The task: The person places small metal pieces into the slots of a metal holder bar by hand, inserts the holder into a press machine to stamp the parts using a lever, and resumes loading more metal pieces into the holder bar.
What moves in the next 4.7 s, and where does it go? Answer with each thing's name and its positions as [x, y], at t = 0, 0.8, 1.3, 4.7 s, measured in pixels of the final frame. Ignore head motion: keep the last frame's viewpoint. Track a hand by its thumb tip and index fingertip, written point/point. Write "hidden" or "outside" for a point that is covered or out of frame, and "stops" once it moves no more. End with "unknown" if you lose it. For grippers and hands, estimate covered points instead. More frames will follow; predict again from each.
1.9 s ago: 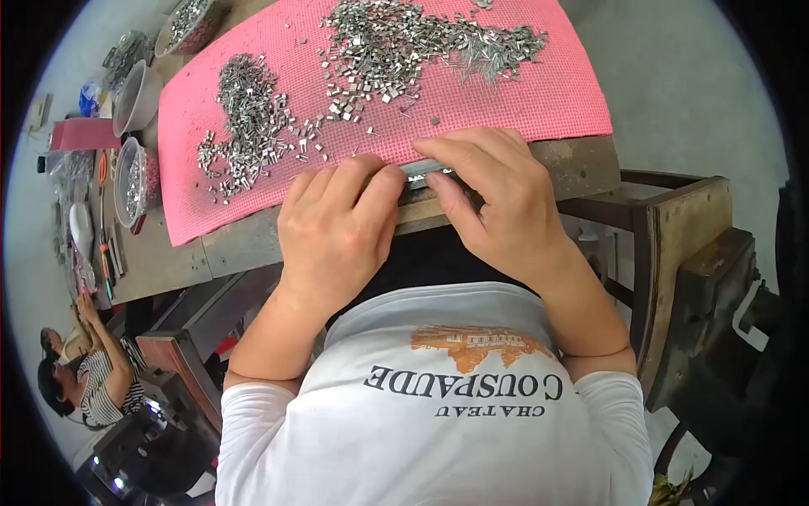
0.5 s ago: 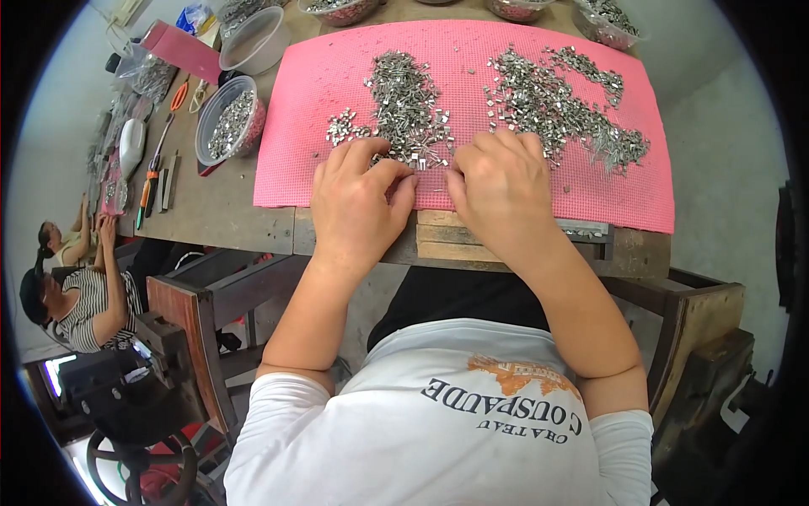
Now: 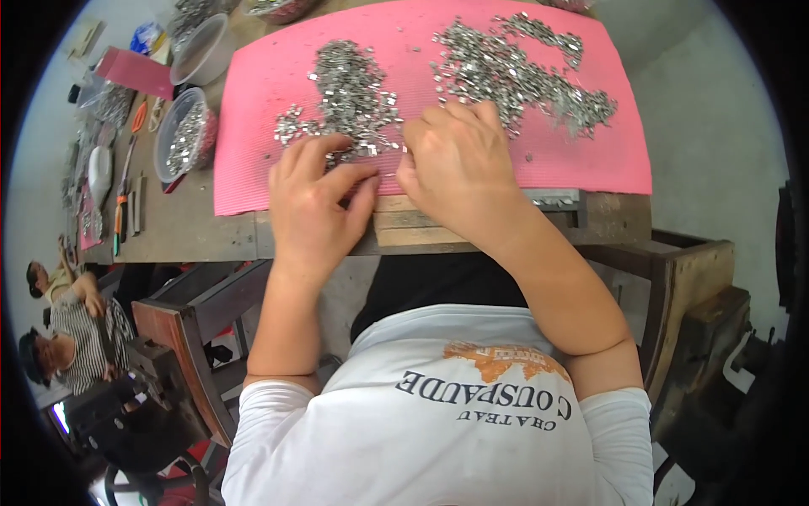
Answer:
small metal piece: [377, 175] [511, 197] [525, 199] hidden
left hand: [365, 184]/[364, 172] [497, 199]/[503, 191] [511, 204]/[517, 198] unknown
right hand: [409, 155]/[416, 151] [541, 203]/[542, 193] [542, 211]/[548, 201] [603, 177]/[607, 167]

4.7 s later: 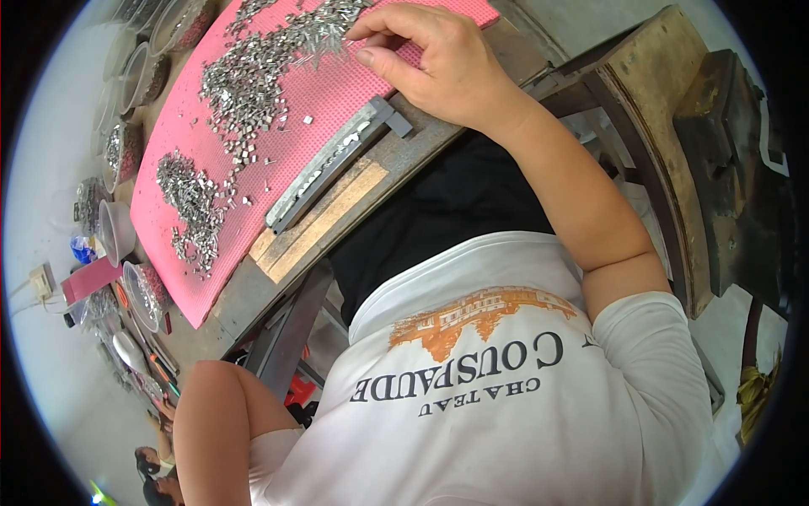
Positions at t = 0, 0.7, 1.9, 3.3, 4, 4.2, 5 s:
right hand: [361, 54]/[359, 39] [405, 40]/[395, 23] [401, 145]/[396, 139] [218, 272]/[214, 269] [103, 209]/[94, 198] [132, 98]/[129, 89] [347, 80]/[346, 65]

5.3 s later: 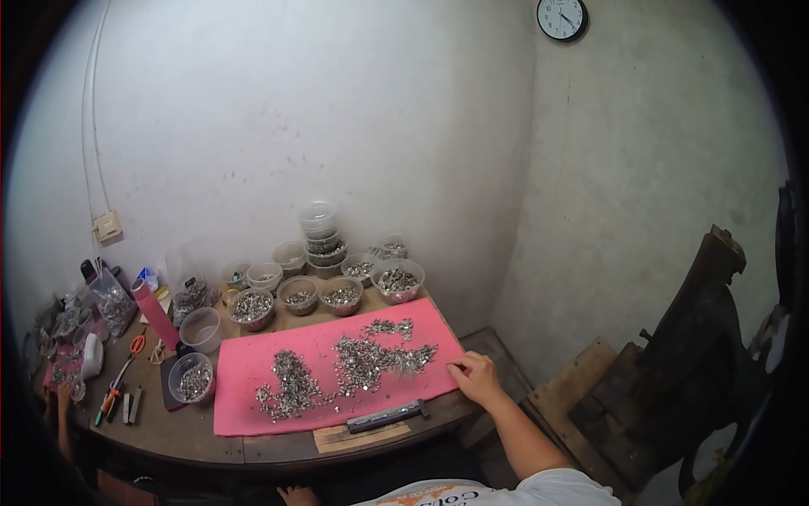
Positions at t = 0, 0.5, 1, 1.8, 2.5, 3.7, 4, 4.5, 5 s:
left hand: [317, 495]/[310, 491] [300, 479]/[286, 466] [369, 462]/[364, 459] [378, 435]/[377, 429] [339, 416]/[351, 409] [382, 480]/[375, 487] [380, 481]/[374, 484] [378, 477]/[375, 478] [375, 489]/[380, 478]
right hand: [447, 367]/[448, 364] [441, 371]/[443, 370] [447, 368]/[449, 366] [443, 365]/[445, 365] [445, 364]/[446, 363] [454, 357]/[456, 355] [455, 358]/[455, 356] [455, 351]/[458, 349] [457, 346]/[460, 346]

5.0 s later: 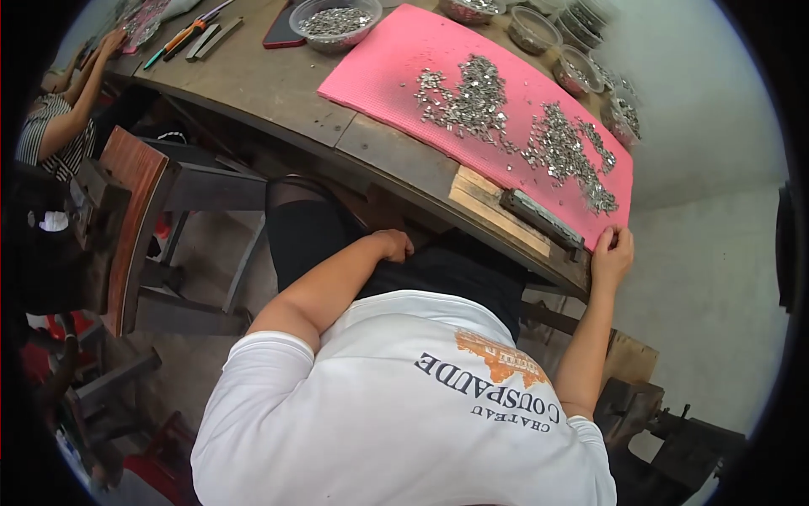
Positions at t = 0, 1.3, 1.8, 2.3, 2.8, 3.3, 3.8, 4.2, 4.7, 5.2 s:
small metal piece: hidden hidden hidden hidden hidden [452, 124] [463, 153] [471, 152] [531, 199] [546, 213]
left hand: [400, 263]/[411, 255] [422, 272]/[417, 270] [443, 280]/[452, 273] [387, 116]/[391, 102] [383, 95]/[389, 87] [443, 122]/[446, 116] [454, 150]/[460, 144] [463, 152]/[465, 147] [521, 192]/[527, 187] [537, 213]/[544, 207]
right hand: [610, 228]/[611, 230] [591, 216]/[596, 219] [600, 227]/[605, 227] [603, 231]/[608, 231] [597, 224]/[603, 225] [595, 229]/[599, 232] [584, 225]/[588, 229] [573, 231]/[579, 228] [567, 231]/[570, 228] [562, 236]/[569, 227]

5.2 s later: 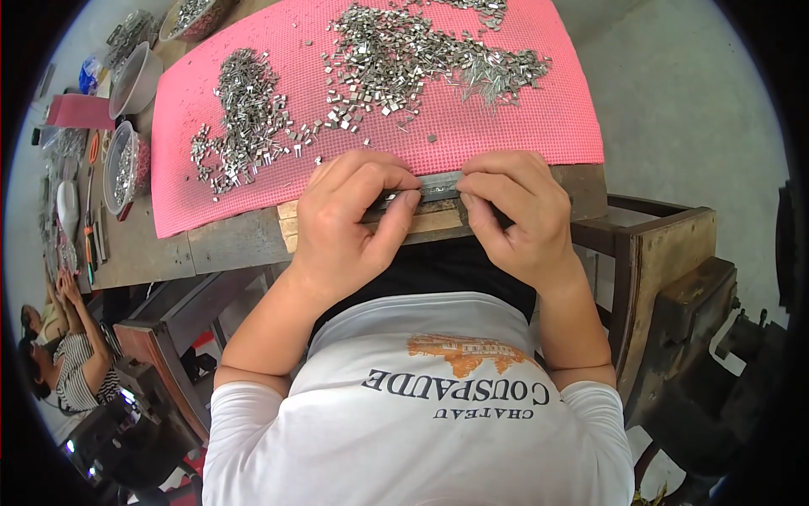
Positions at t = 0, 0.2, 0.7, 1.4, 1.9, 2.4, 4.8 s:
thin metal pin: hidden hidden hidden [507, 110] [503, 143] [485, 175] [455, 185]
small metal piece: hidden hidden hidden hidden hidden [254, 188] [370, 201]
left hand: [407, 196]/[405, 186] [407, 194]/[409, 186] [405, 202]/[421, 187] [225, 194]/[216, 170] [236, 187]/[233, 178] [251, 190]/[241, 186] [353, 206]/[350, 197]
right hand: [472, 191]/[468, 181] [474, 194]/[468, 179] [492, 173]/[491, 155] [518, 114]/[520, 106] [511, 140]/[504, 135] [493, 176]/[492, 170] [471, 187]/[464, 178]

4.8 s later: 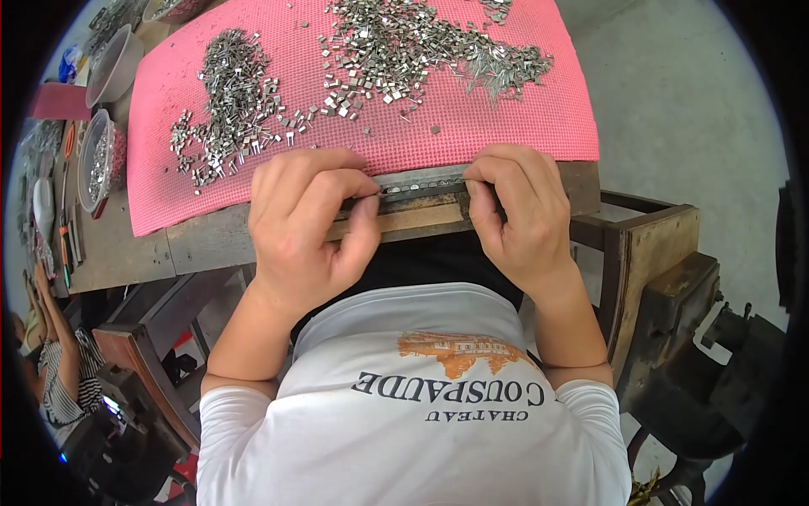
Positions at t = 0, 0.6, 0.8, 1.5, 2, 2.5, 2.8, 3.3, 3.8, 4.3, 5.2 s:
small metal piece: [380, 194] [436, 175] [436, 174] hidden hidden hidden hidden hidden hidden hidden hidden
left hand: [361, 199]/[361, 189] [419, 181]/[420, 175] [418, 181]/[419, 176] [453, 200]/[450, 190] [254, 161]/[243, 152] [225, 186]/[216, 178] [239, 181]/[229, 176] [278, 183]/[275, 173] [272, 178]/[269, 170] [267, 169]/[261, 165] [422, 185]/[426, 179]
right hand: [478, 181]/[474, 173] [476, 190]/[468, 171] [486, 188]/[475, 166] [510, 186]/[509, 159] [535, 174]/[535, 149] [529, 137]/[529, 127] [504, 121]/[506, 115] [503, 111]/[510, 110] [485, 181]/[491, 173] [484, 180]/[492, 171] [471, 195]/[470, 172]

